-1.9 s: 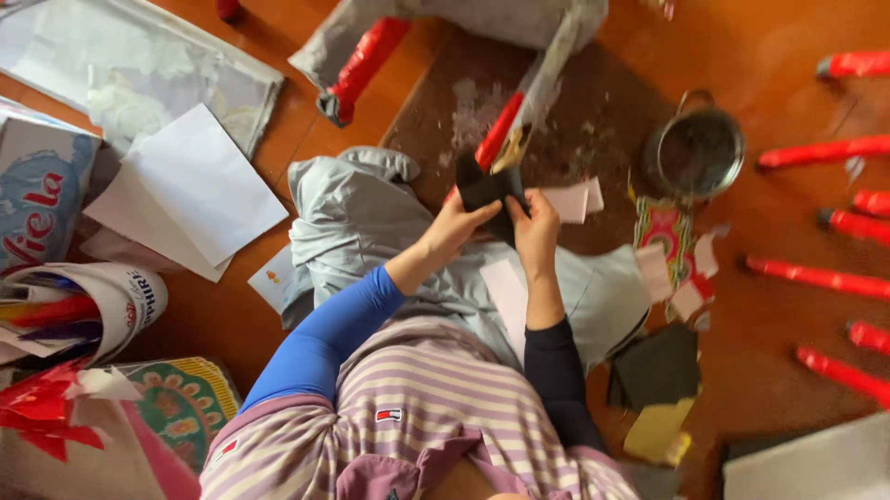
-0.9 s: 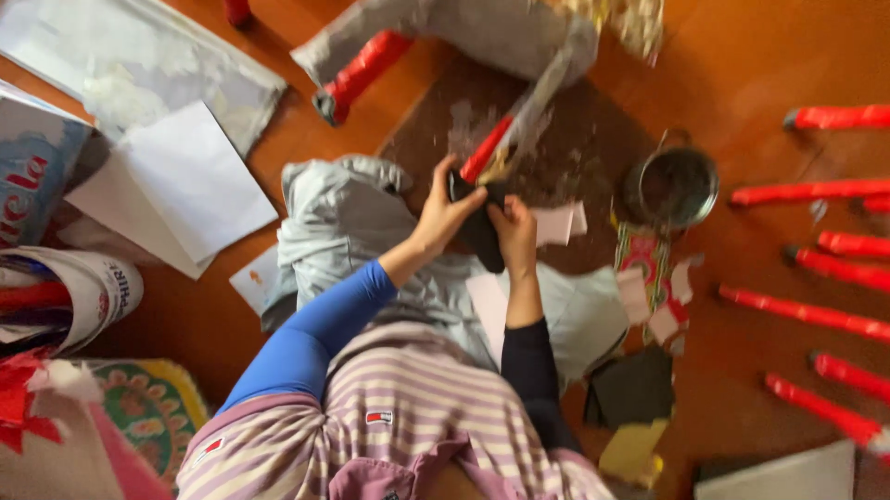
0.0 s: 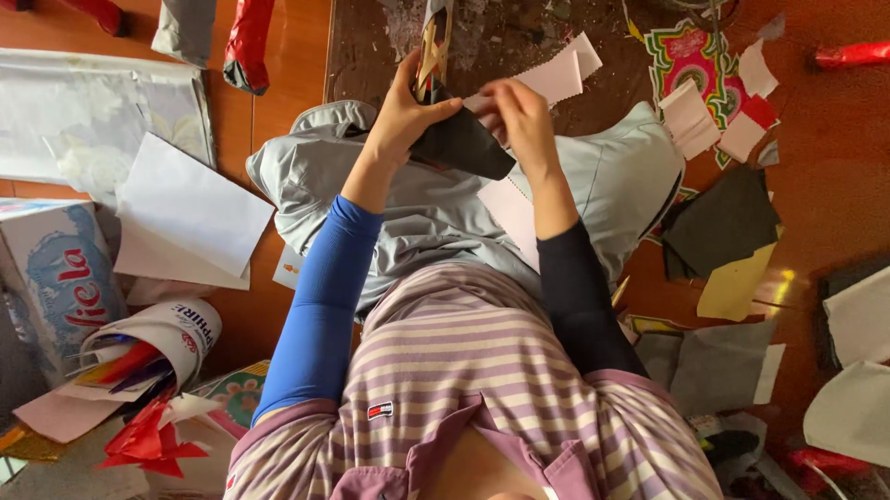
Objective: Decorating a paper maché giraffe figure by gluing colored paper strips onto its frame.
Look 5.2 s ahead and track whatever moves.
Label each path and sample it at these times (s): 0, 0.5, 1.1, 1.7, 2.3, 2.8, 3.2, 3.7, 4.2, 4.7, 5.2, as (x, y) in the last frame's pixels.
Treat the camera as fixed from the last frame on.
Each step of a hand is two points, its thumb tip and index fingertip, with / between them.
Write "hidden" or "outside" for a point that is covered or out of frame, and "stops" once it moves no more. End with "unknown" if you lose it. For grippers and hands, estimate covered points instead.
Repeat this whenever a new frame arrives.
paper mache giraffe figure: (438, 28) (441, 23) (447, 19) (441, 20) (439, 25) (441, 26) (442, 30) outside outside outside outside
black paper sheet: (459, 142) (461, 126) (445, 84) (438, 80) (436, 96) (433, 102) (434, 98) (432, 113) (429, 118) (434, 122) (439, 111)
red paper strip with pale pink back: (512, 215) (512, 215) (512, 215) (512, 215) (512, 215) (512, 215) (523, 207) (526, 197) outside (610, 21) (595, 112)
left hand: (460, 102)/(429, 47) (463, 99)/(441, 60) (426, 71)/(440, 61) (447, 90)/(437, 64) (455, 104)/(444, 77) (453, 109)/(445, 81) (455, 106)/(446, 83) (445, 106)/(443, 95) (429, 95)/(438, 97) (437, 99)/(450, 109) (421, 71)/(451, 91)
right hand: (490, 95)/(476, 103) (456, 123)/(444, 122) (427, 71)/(445, 41) (419, 62)/(465, 19) (437, 162)/(458, 64) (438, 155)/(451, 60) (504, 155)/(519, 152) (556, 181)/(554, 178) outside outside (488, 69)/(481, 41)

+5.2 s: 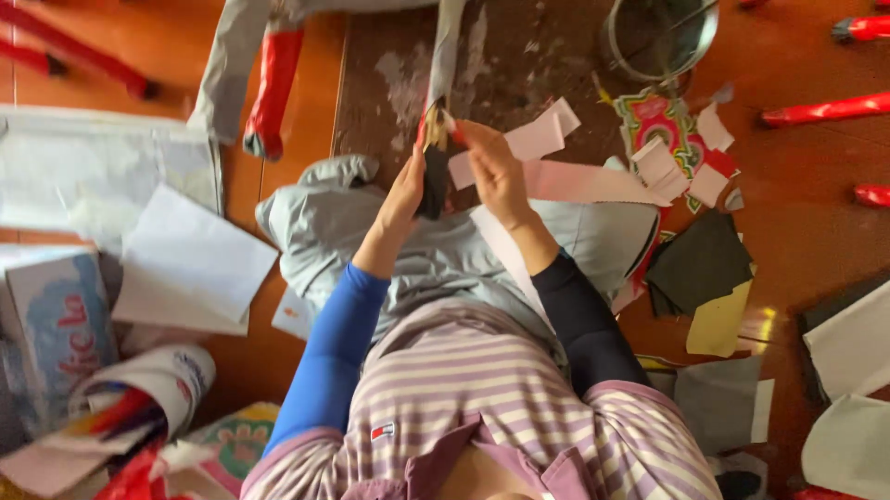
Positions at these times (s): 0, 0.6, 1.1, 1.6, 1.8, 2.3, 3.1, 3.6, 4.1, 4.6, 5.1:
paper mache giraffe figure: (375, 7) (447, 81) (445, 93) (445, 93) (445, 93) (443, 96) (450, 84) (450, 77) (441, 71) stops
black paper sheet: (434, 181) (417, 203) (439, 204) stops
red paper strip with pale pink back: (563, 181) (494, 171) (484, 173) (488, 175) (484, 172) (482, 174) (486, 143) (469, 146) (340, 45) (462, 141) (451, 145)
left hand: (418, 149)/(444, 164) (393, 171)/(413, 171) (405, 175)/(408, 183) (413, 182)/(401, 166) (415, 185)/(420, 160) (453, 192)/(435, 160) (430, 170)/(433, 151) (416, 169)/(369, 129) (496, 101)/(507, 70) (446, 168)/(427, 151) (445, 176)/(420, 142)
right hand: (473, 147)/(466, 126) (425, 207)/(411, 170) (468, 185)/(455, 190) (466, 183)/(462, 173) (465, 181)/(460, 174) (465, 181)/(456, 173) (433, 139)/(426, 151) (437, 150)/(423, 139) (429, 186)/(434, 165) (455, 161)/(447, 162) (452, 149)/(447, 138)

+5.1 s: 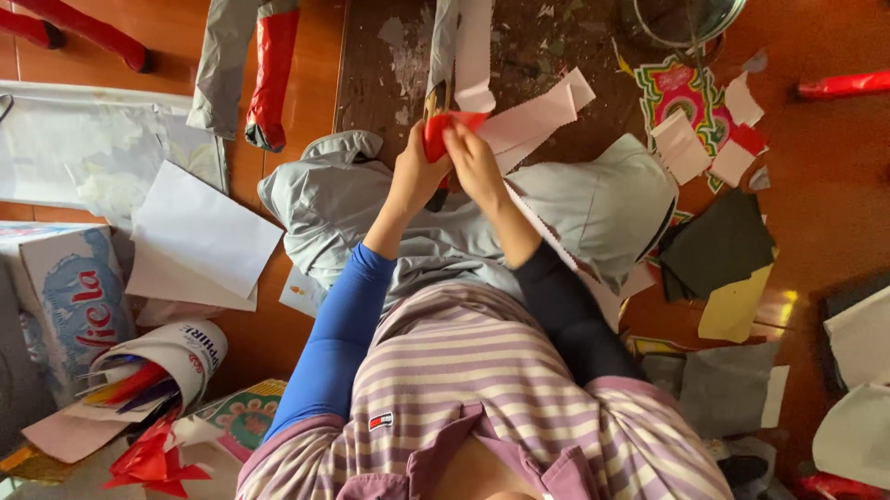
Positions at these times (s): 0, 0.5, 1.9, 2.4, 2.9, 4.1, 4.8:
paper mache giraffe figure: (442, 39) (449, 11) outside outside outside outside outside
red paper strip with pale pink back: (456, 122) (430, 85) (480, 99) (430, 93) (427, 53) (431, 77) (477, 32)
left hand: (450, 155)/(424, 117) (453, 146)/(393, 86) (458, 126)/(426, 98) (468, 149)/(424, 76) (402, 4)/outside (464, 127)/(437, 51) (459, 42)/outside
right hand: (457, 126)/(453, 114) (435, 112)/(428, 107) (463, 126)/(463, 143) (452, 62)/(434, 78) (444, 98)/(466, 59) (445, 43)/(434, 44) (489, 46)/(476, 49)

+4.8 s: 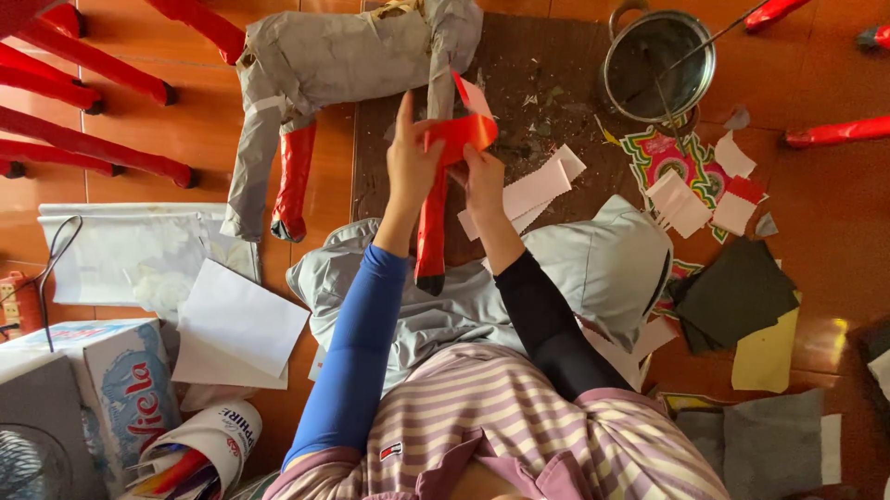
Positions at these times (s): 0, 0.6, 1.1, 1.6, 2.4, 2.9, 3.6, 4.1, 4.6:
paper mache giraffe figure: (362, 58) (360, 54) (354, 74) (357, 84) (354, 81) (346, 75) (343, 74) (345, 65) (350, 71)
red paper strip with pale pink back: (456, 136) (434, 148) (434, 153) (431, 152) (433, 150) (429, 152) (436, 145) (431, 233) (443, 192)
thin glue brush: (669, 117) (669, 117) (669, 117) (596, 140) (457, 151) (621, 117) stops
left hand: (442, 145)/(409, 94) (459, 171)/(423, 120) (426, 122)/(417, 91) (420, 105)/(426, 111) (415, 119)/(420, 94) (417, 119)/(417, 88) (421, 123)/(408, 107) (434, 138)/(411, 115) (270, 260)/(280, 242)
right hand: (469, 145)/(459, 148) (436, 107)/(424, 127) (509, 108)/(518, 91) (585, 171)/(597, 151) (489, 176)/(480, 165) (612, 125)/(603, 118) (446, 140)/(441, 142) (423, 115)/(426, 114) (440, 106)/(418, 120)

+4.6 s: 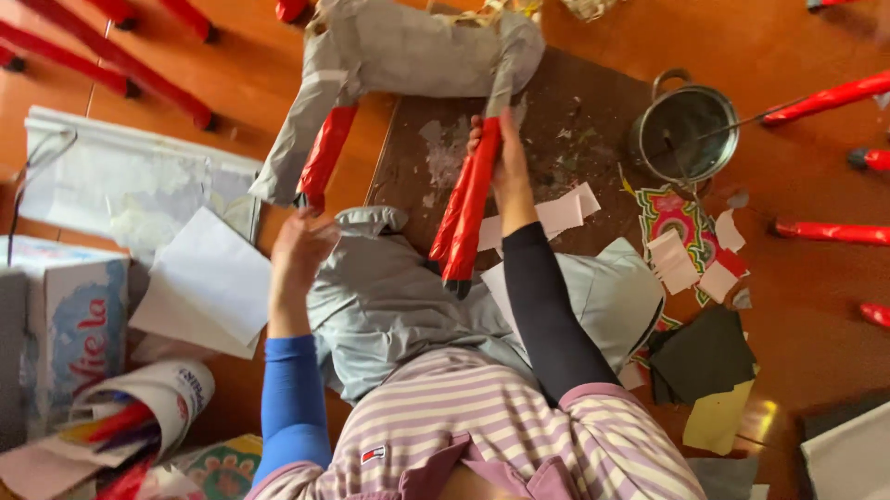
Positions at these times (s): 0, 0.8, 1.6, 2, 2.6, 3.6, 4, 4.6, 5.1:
paper mache giraffe figure: (424, 56) (458, 119) (451, 134) (459, 136) (461, 135) (495, 76) (501, 63) stops
red paper strip with pale pink back: (476, 194) (632, 183) stops
black paper sheet: hidden hidden hidden hidden hidden (770, 371) (745, 366) (738, 367) (735, 365)
black paper sheet: (704, 356) (704, 356) (704, 356) (704, 356) (704, 356) (704, 356) (724, 360) stops
left hand: (299, 221)/(310, 205) (429, 221)/(432, 200) (439, 213)/(441, 198) (441, 184)/(468, 177) (450, 181)/(473, 176) (419, 181)/(445, 178) (393, 179)/(431, 184) (402, 183)/(433, 177) (418, 217)/(436, 217)
right hand: (501, 111)/(475, 120) (638, 224)/(653, 205) (456, 184)/(466, 156) (494, 188)/(493, 165) (473, 184)/(498, 156) (510, 246)/(511, 239) (692, 337)/(694, 343) (677, 361)/(679, 362) (705, 364)/(705, 381)

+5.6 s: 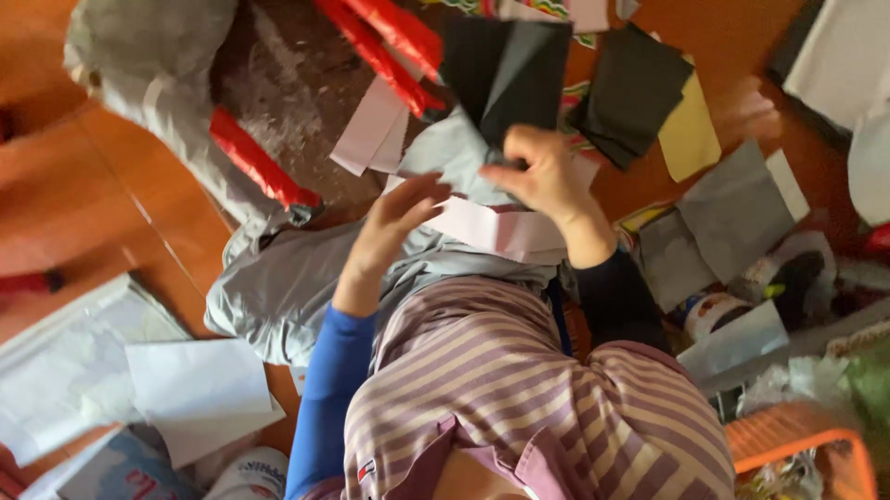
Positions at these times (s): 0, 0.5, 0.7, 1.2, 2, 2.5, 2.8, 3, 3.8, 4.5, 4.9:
paper mache giraffe figure: (150, 49) (150, 49) (150, 49) (150, 49) (150, 49) (150, 49) (150, 49) (150, 49) (150, 49) (199, 152) (222, 158)
black paper sheet: (476, 69) (387, 144) (394, 158) (472, 168) (607, 82) (354, 212) (345, 220) (324, 220) (238, 219) (249, 202) (310, 199)
black paper sheet: (528, 76) (530, 81) (661, 39) (637, 85) stops
left hand: (428, 201)/(437, 177) (378, 172)/(391, 166) (385, 178)/(394, 171) (419, 194)/(432, 177) (394, 210)/(410, 194) (374, 227)/(385, 227) (344, 228)/(351, 217) (332, 230)/(330, 221) (285, 213)/(309, 187) (298, 181)/(296, 167) (297, 173)/(288, 162)
right hand: (485, 167)/(522, 163) (568, 109)/(589, 122) (679, 90)/(725, 60) (479, 184)/(484, 183) (524, 131)/(543, 100) (384, 277)/(365, 265) (397, 196)/(399, 191) (384, 186)/(389, 185) (324, 216)/(303, 209) (268, 146)/(254, 100) (294, 163)/(279, 117)

